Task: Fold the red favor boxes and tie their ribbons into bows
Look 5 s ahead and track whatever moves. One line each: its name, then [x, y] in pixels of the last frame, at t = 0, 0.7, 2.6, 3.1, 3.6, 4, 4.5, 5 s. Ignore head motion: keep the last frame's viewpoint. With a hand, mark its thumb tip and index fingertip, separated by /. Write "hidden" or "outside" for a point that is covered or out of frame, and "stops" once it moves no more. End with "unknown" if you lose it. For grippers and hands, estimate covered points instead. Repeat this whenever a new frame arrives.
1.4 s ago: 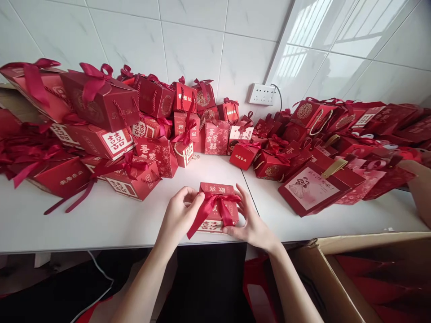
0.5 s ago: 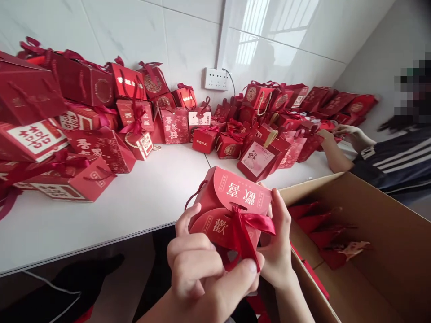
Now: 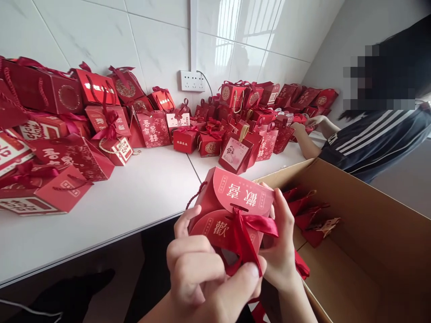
red favor box with ribbon bow and white label: [232, 220] [364, 258] [315, 286] hidden hidden hidden hidden hidden
red favor box with ribbon bow and white label: [44, 191] [44, 191] [44, 191] [44, 191] [42, 199] [135, 179] [139, 175] [142, 165]
left hand: [234, 256]/[250, 272] [269, 227]/[273, 218] [270, 235]/[270, 228] [129, 172]/[130, 161] [37, 194]/outside [131, 185]/[107, 165] [119, 154]/[114, 173] [125, 163]/[121, 175]
right hand: [234, 237]/[277, 191] outside/[370, 253] [292, 241]/[291, 253] unknown

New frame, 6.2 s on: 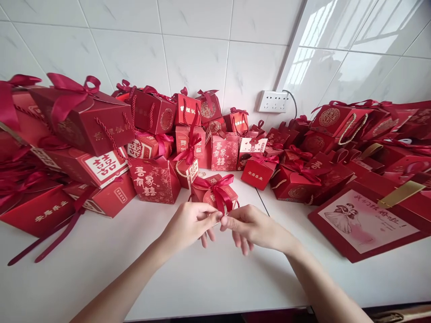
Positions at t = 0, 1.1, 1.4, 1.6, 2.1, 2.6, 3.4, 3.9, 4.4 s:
red favor box with ribbon bow and white label: [214, 197] [219, 203] [220, 204] [221, 202] [219, 205] [218, 205] [215, 210] [213, 210] [217, 207]
left hand: [222, 213]/[219, 226] [201, 186]/[196, 186] [217, 188]/[217, 190] [217, 189]/[213, 194] [218, 189]/[212, 193] [218, 190]/[214, 194] [219, 191]/[214, 195] [205, 177]/[201, 183] [208, 187]/[199, 197]
right hand: [220, 218]/[226, 235] [213, 231]/[216, 238] [213, 227]/[216, 238] [213, 228]/[216, 239] [211, 232]/[216, 241] [212, 240]/[218, 246] [238, 213]/[252, 222] [224, 183]/[228, 186] [232, 183]/[240, 199]

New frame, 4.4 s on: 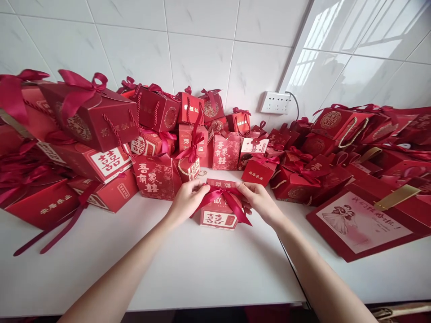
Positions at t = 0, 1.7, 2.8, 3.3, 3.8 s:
red favor box with ribbon bow and white label: [220, 205] [222, 206] [226, 208] [228, 187] [225, 187]
left hand: [210, 186]/[201, 196] [211, 184]/[207, 196] [219, 197]/[219, 195] [214, 190]/[208, 192] [202, 192]/[197, 197]
right hand: [234, 182]/[241, 198] [238, 196]/[236, 178] [236, 218]/[238, 175] [229, 205]/[244, 164] [227, 206]/[245, 164]

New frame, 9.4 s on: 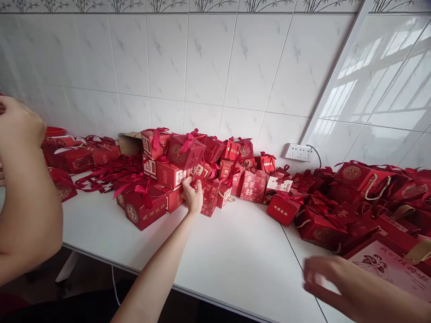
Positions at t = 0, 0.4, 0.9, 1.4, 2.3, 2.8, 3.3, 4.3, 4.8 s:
red floral tapered favor box with gold characters: [206, 196] [220, 203] [250, 226] [253, 226] [250, 227] [247, 233] [249, 235] [247, 230] [247, 230]
left hand: [198, 182]/[193, 178] [213, 183]/[209, 184] [246, 205]/[248, 205] [254, 210]/[257, 210] [248, 210]/[257, 203] [248, 211]/[256, 203] stops
right hand: [289, 274]/[295, 274] [239, 191]/[240, 185] [258, 200]/[258, 206] [264, 208]/[262, 211] [261, 217]/[258, 214] [257, 215]/[256, 214] unknown

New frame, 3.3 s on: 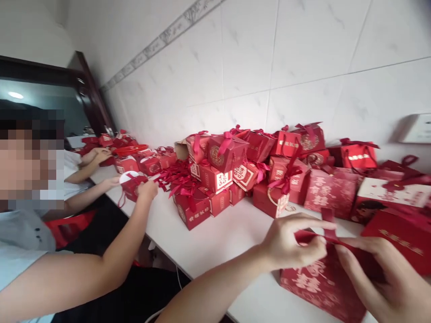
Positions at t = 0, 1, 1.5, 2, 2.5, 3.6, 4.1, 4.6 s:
red floral tapered favor box with gold characters: [323, 278] [319, 268] [318, 267] [321, 265] [323, 267] [347, 226] [360, 242] [345, 231]
left hand: [322, 241]/[337, 228] [322, 234]/[329, 222] [323, 236]/[330, 223] [325, 235]/[328, 221] [325, 236]/[315, 204] [327, 246]/[309, 202] [331, 254]/[320, 216] [336, 263]/[308, 206]

